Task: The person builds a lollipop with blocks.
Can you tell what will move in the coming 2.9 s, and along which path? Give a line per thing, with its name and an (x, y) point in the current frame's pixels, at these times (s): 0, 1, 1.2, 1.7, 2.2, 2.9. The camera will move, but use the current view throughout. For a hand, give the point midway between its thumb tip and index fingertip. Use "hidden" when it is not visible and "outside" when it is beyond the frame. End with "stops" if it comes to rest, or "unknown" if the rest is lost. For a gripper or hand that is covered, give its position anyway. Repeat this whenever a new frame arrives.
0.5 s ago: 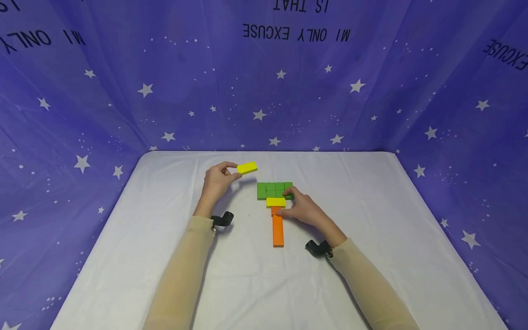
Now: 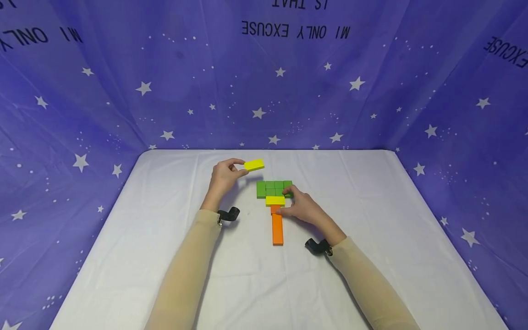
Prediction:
yellow rectangular block: (254, 165) (268, 171) (270, 174) (273, 176) (273, 177) hidden
left hand: (245, 167) (259, 173) (261, 175) (265, 177) (265, 178) unknown

